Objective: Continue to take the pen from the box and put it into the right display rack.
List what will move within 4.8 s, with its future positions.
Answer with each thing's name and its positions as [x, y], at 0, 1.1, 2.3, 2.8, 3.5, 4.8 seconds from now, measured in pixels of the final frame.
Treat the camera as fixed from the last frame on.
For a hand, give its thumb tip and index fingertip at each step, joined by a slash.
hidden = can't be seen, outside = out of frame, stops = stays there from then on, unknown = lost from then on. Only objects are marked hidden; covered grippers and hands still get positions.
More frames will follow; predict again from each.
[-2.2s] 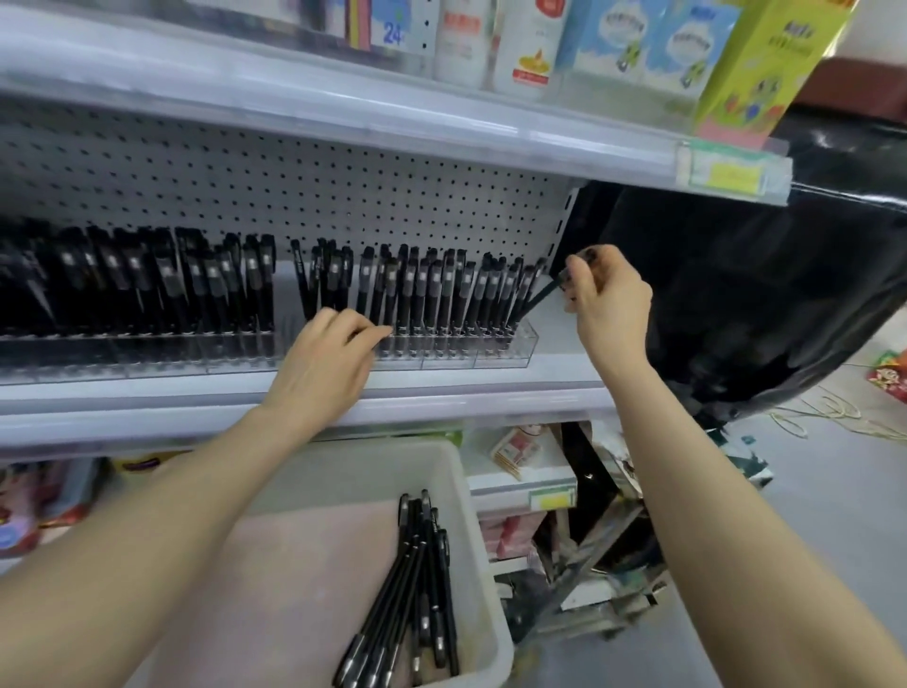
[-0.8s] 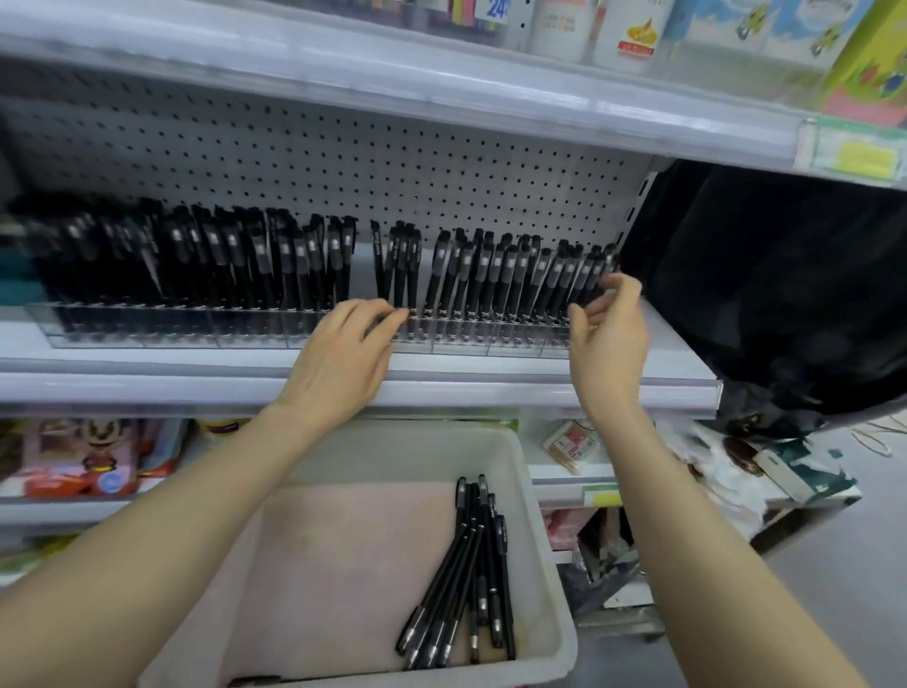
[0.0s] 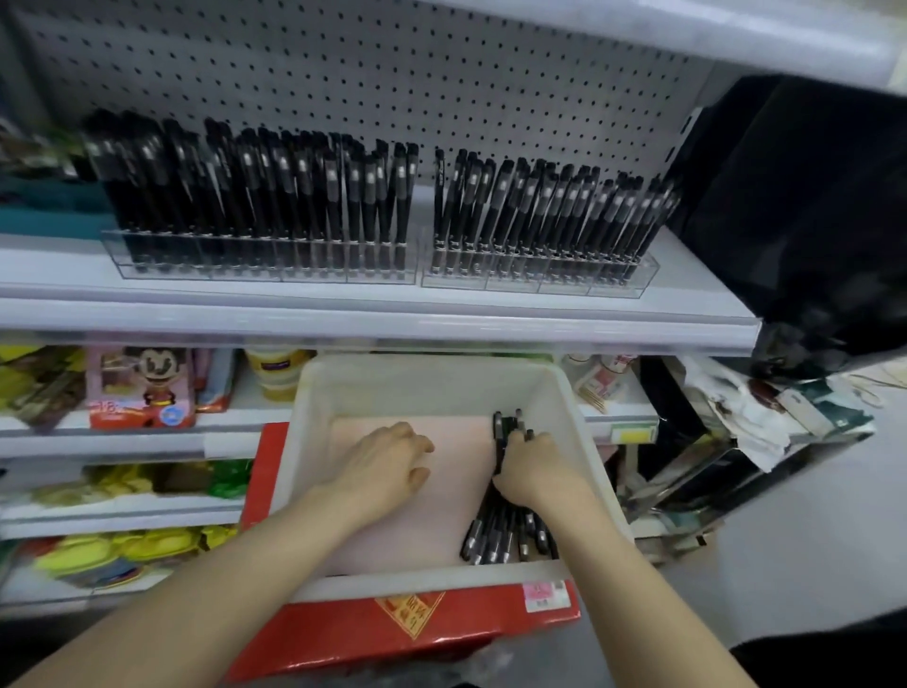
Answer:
black gel pen: hidden [431, 522] [478, 178] [455, 203] [442, 213] hidden
left hand: [426, 460]/[436, 434] [373, 449]/[390, 422] [410, 270]/[427, 245] [398, 276]/[422, 242] [380, 288]/[422, 246] [455, 383]/[458, 361]
right hand: [508, 459]/[515, 436] [424, 525]/[414, 519] [480, 182]/[475, 184] [449, 213]/[453, 224] [442, 403]/[435, 403] [494, 351]/[492, 353]

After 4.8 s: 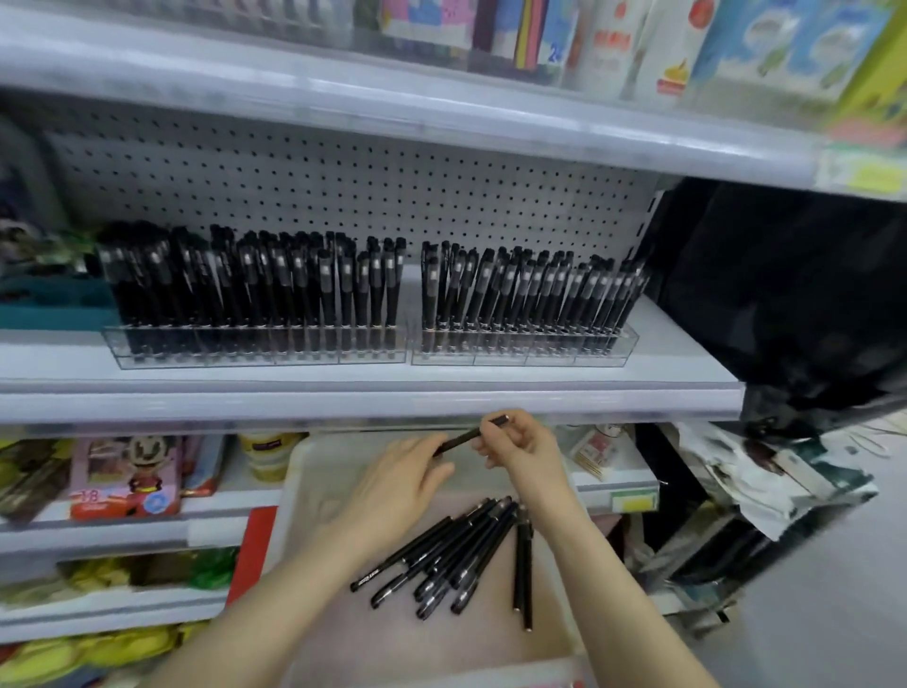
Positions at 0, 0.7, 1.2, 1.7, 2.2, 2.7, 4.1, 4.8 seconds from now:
black gel pen: [468, 436] [445, 427] [476, 273] [456, 286] [452, 287] hidden hidden hidden
black gel pen: hidden hidden [364, 512] [364, 512] [364, 512] [364, 512] [451, 355] [488, 270]
left hand: [447, 461]/[449, 436] [428, 436]/[437, 412] [403, 365]/[418, 324] [398, 361]/[418, 322] [395, 360]/[417, 323] [406, 428]/[420, 416] [432, 390]/[427, 363] [401, 359]/[423, 324]
right hand: [484, 427]/[483, 429] [455, 432]/[462, 431] [468, 282]/[475, 304] [452, 297]/[463, 313] [444, 306]/[452, 313] [434, 440]/[437, 449] [476, 392]/[476, 392] [494, 259]/[501, 257]

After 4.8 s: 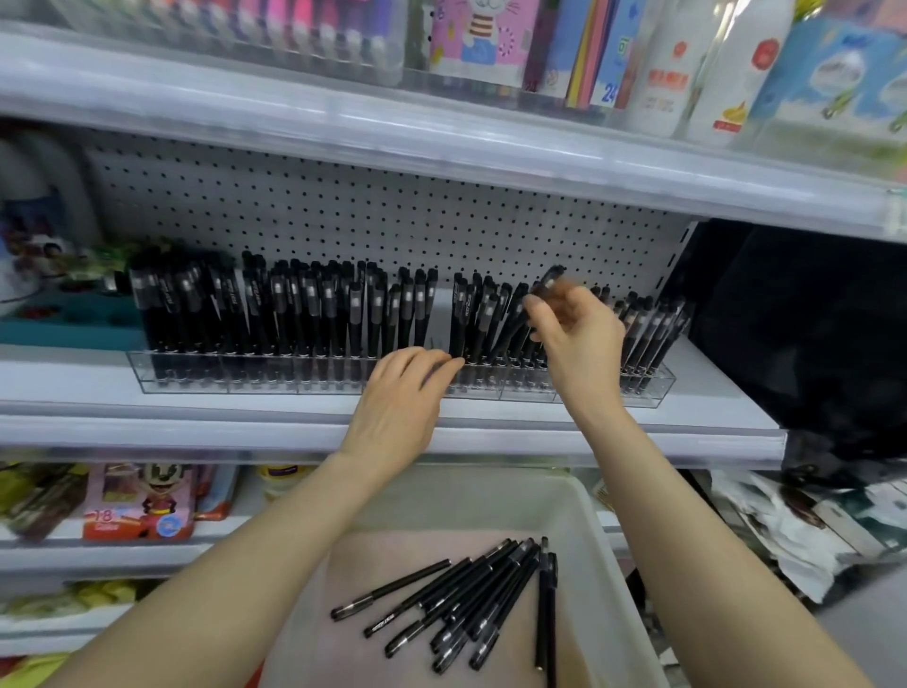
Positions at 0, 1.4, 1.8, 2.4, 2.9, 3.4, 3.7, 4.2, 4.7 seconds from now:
black gel pen: [391, 589] [390, 602] [424, 546] [483, 488] [553, 311] [501, 333] hidden hidden hidden
black gel pen: hidden hidden [420, 605] [420, 605] [420, 605] [420, 605] [420, 605] [413, 615] [498, 444]
left hand: [426, 392]/[450, 357] [430, 392]/[450, 356] [435, 388]/[452, 352] [466, 396]/[473, 392] [426, 392]/[450, 356] stops
right hand: [530, 296]/[537, 294] [432, 571]/[431, 561] [472, 541]/[472, 533] [470, 458]/[470, 460] [541, 315]/[540, 323] [507, 342]/[513, 344] [473, 446]/[482, 457] [429, 608]/[428, 593] [498, 446]/[501, 447]

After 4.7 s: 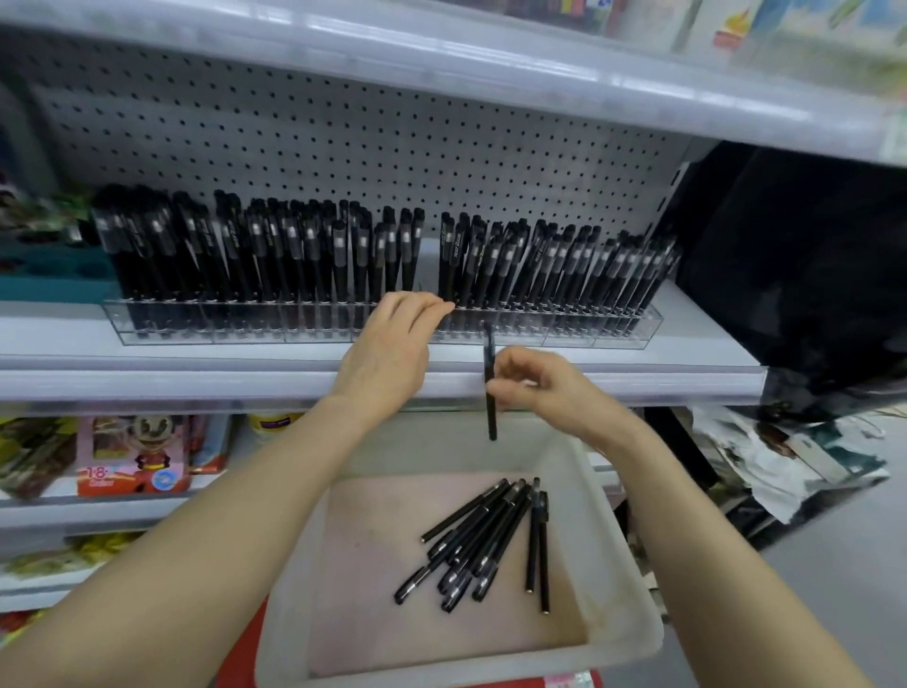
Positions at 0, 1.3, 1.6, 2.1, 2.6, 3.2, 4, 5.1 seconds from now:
black gel pen: [490, 383] [520, 272] hidden hidden hidden hidden hidden hidden
black gel pen: [463, 512] [463, 512] [463, 512] [455, 519] [458, 481] [531, 342] [579, 251] hidden
left hand: [411, 340]/[440, 301] [409, 340]/[439, 302] [406, 338]/[439, 302] [443, 349]/[456, 310] [444, 348]/[458, 308] [499, 380]/[494, 376] [450, 330]/[460, 302] [435, 334]/[459, 301]
right hand: [490, 386]/[493, 387] [516, 286]/[521, 287] [512, 315]/[516, 297] [466, 508]/[457, 497] [474, 481]/[465, 475] [546, 348]/[559, 335] [574, 255]/[570, 269] [474, 496]/[466, 487]

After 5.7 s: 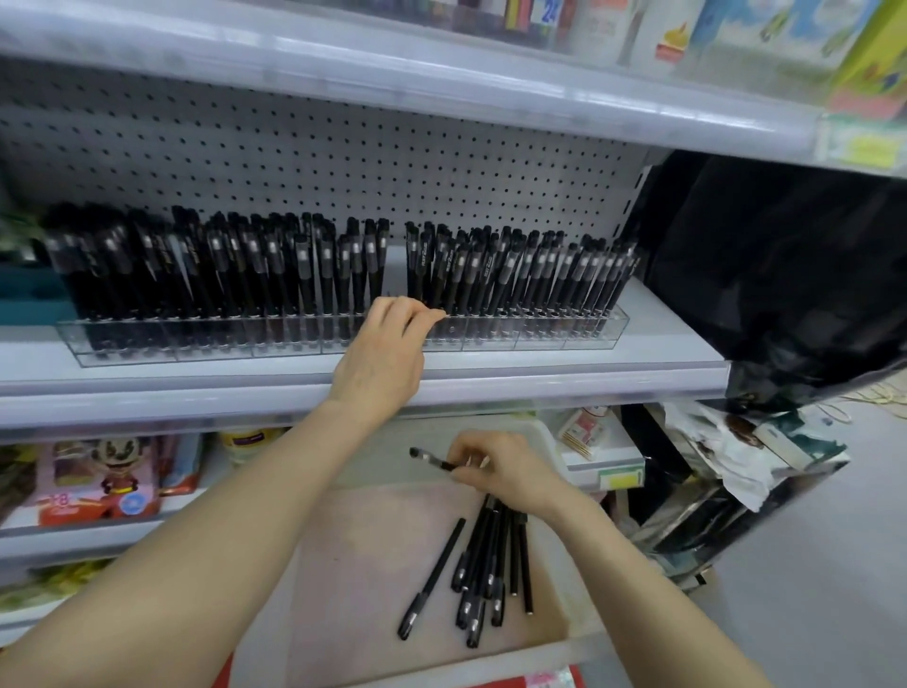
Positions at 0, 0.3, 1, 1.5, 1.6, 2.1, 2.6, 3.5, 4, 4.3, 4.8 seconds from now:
black gel pen: [442, 462] [516, 347] [532, 274] hidden hidden hidden hidden hidden hidden hidden hidden
black gel pen: [432, 577] [432, 577] [432, 577] [432, 577] [432, 577] [427, 584] [518, 377] [547, 273] hidden hidden hidden
left hand: [405, 347]/[429, 309] [415, 343]/[439, 311] [417, 345]/[443, 309] [416, 346]/[443, 309] [416, 346]/[440, 310] [415, 346]/[442, 309] [428, 344]/[452, 309] [450, 349]/[471, 310] stops
right hand: [456, 474]/[454, 466] [513, 355]/[514, 352] [512, 297]/[515, 297] [507, 340]/[516, 343] [474, 412]/[479, 409] [447, 566]/[430, 557] [509, 394]/[508, 387] [520, 301]/[527, 301] [519, 341]/[528, 341] [479, 452]/[474, 447] [483, 524]/[469, 515]

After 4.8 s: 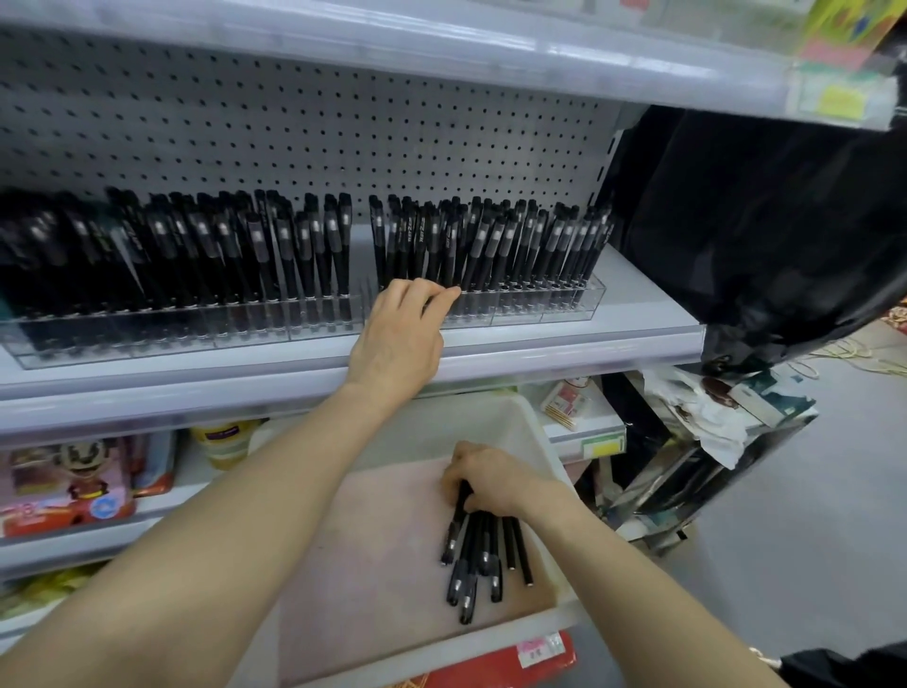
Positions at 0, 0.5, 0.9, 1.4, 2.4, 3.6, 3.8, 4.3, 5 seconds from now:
black gel pen: [456, 522] [516, 343] [559, 217] [542, 218] hidden hidden hidden hidden hidden
black gel pen: hidden [458, 508] [458, 508] [458, 508] [455, 519] [599, 257] [609, 196] [586, 211] [544, 240]
left hand: [421, 332]/[444, 289] [424, 328]/[446, 287] [441, 327]/[461, 286] [442, 328]/[462, 285] [440, 330]/[462, 286] [471, 316]/[493, 285] [469, 320]/[492, 284] [467, 325]/[493, 287] [459, 321]/[479, 287]
right hand: [469, 501]/[454, 493] [514, 350]/[515, 348] [550, 233]/[551, 241] [533, 229]/[535, 241] [468, 458]/[477, 456] [580, 278]/[582, 277] [581, 212]/[586, 208] [570, 202]/[575, 196] [526, 267]/[535, 252]

